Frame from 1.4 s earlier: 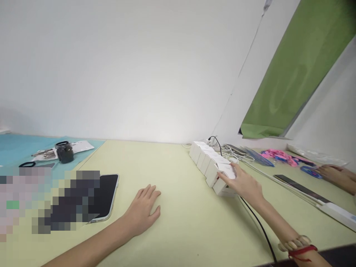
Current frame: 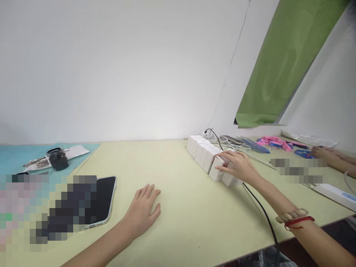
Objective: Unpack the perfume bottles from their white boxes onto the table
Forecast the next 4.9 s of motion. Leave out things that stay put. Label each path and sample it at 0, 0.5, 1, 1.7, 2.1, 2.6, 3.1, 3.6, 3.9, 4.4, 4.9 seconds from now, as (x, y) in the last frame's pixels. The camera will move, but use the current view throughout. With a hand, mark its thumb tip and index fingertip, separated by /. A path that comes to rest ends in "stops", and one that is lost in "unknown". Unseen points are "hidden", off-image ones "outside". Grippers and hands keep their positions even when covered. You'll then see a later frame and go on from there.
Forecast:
white perfume box with green picture: (231, 175) (231, 175) (230, 175) (236, 174) (233, 175) (234, 175) (180, 186) (147, 183) (142, 182) (143, 180) (141, 175)
left hand: (158, 204)/(162, 194) (158, 205)/(161, 194) (158, 205)/(162, 194) (158, 205)/(161, 195) (158, 205)/(162, 195) (158, 204)/(162, 194) (163, 207)/(159, 180) (154, 195)/(144, 169) (148, 191)/(145, 170) (149, 190)/(145, 167) (145, 183)/(137, 164)
right hand: (217, 167)/(217, 157) (216, 167)/(219, 156) (218, 165)/(217, 156) (233, 168)/(241, 154) (223, 169)/(224, 157) (231, 170)/(238, 157) (178, 183)/(179, 171) (152, 178)/(147, 164) (148, 190)/(145, 171) (159, 181)/(153, 164) (160, 178)/(151, 175)

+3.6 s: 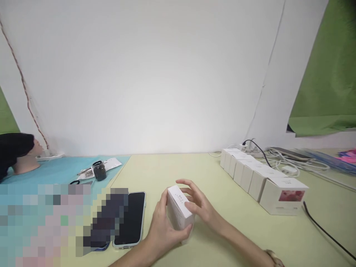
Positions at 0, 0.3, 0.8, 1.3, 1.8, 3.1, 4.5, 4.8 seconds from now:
white perfume box with green picture: (181, 210) (175, 206) (175, 204) (173, 198) (171, 195) (178, 205) (179, 205) (175, 203)
left hand: (189, 225)/(174, 190) (181, 218)/(177, 192) (181, 215)/(176, 188) (177, 207)/(167, 184) (175, 207)/(161, 181) (189, 223)/(170, 184) (180, 218)/(182, 192) (171, 216)/(184, 193)
right hand: (185, 203)/(178, 184) (182, 217)/(176, 192) (193, 206)/(185, 185) (195, 203)/(184, 198) (190, 205)/(188, 210) (187, 221)/(185, 209) (188, 213)/(182, 202) (188, 212)/(181, 203)

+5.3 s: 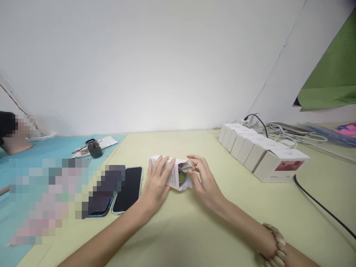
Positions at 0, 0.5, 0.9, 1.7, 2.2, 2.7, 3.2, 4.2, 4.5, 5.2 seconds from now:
white perfume box with green picture: (170, 173) (164, 169) (160, 166) stops
round glass perfume bottle: (183, 175) (189, 177) (189, 177) (181, 187) (183, 187) (183, 186) (184, 187) (184, 187) (183, 187) (185, 184)
clear perfume cap: (190, 165) (197, 161) (196, 161) (181, 172) (185, 173) (198, 160) (210, 159) (222, 163) stops
left hand: (165, 182)/(175, 160) (160, 178)/(169, 158) (161, 178)/(171, 165) (183, 188)/(184, 178) (184, 188)/(185, 177) (184, 188)/(185, 179) (183, 192)/(182, 171) (183, 196)/(178, 169) (179, 192)/(176, 182) (175, 190)/(177, 189)
right hand: (191, 170)/(185, 167) (199, 163)/(190, 160) (197, 164)/(189, 162) (184, 173)/(180, 166) (187, 172)/(180, 167) (202, 159)/(197, 155) (209, 160)/(206, 152) (187, 174)/(184, 171) (204, 165)/(199, 162) (213, 172)/(208, 173)

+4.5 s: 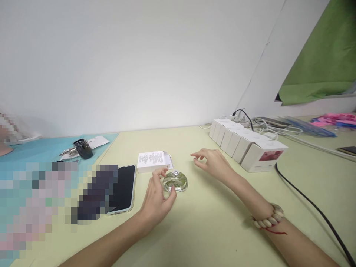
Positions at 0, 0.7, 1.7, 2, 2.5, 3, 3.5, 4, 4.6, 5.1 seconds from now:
white perfume box with green picture: (152, 161) (152, 161) (152, 161) (152, 161) (153, 160) (162, 170) (164, 172) (166, 175) (171, 171) (170, 171)
round glass perfume bottle: (175, 182) (177, 179) (179, 178) (184, 170) (195, 159) stops
left hand: (172, 187)/(169, 177) (168, 186)/(169, 184) (170, 183)/(173, 183) (175, 188)/(180, 174) (162, 181)/(159, 164) (167, 182)/(164, 165) (168, 184)/(167, 169) (170, 184)/(163, 166) (173, 182)/(162, 160) (167, 182)/(161, 162)
right hand: (195, 159)/(191, 157) (204, 165)/(199, 167) (191, 163)/(187, 159) (185, 172)/(181, 164) (198, 157)/(192, 150) (211, 164)/(206, 153) (207, 163)/(207, 163) (211, 160)/(204, 156) (193, 155)/(189, 154) (189, 160)/(188, 160)

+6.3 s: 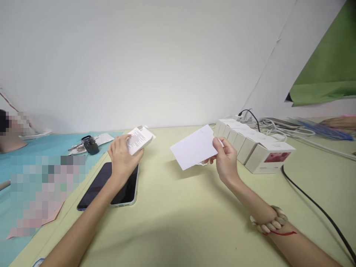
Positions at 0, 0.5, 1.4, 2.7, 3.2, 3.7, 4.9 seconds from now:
white perfume box with green picture: (138, 139) (123, 141) (125, 146) stops
white cardboard box insert: (195, 148) (185, 158) (174, 163) (224, 135) (227, 129) (218, 140) (211, 146)
left hand: (141, 150)/(132, 137) (125, 151)/(121, 142) (169, 169)/(170, 166) (162, 166)/(163, 162) (163, 169)/(163, 163) (164, 170)/(165, 164) (123, 156)/(124, 150)
right hand: (215, 139)/(210, 144) (202, 146)/(199, 153) (178, 173)/(175, 161) (229, 135)/(246, 129) (223, 139)/(238, 132) (225, 143)/(234, 135) (218, 146)/(213, 140)

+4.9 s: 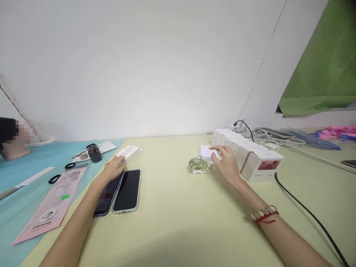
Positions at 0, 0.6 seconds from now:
left hand: (125, 164)/(126, 158) (129, 159)/(120, 146)

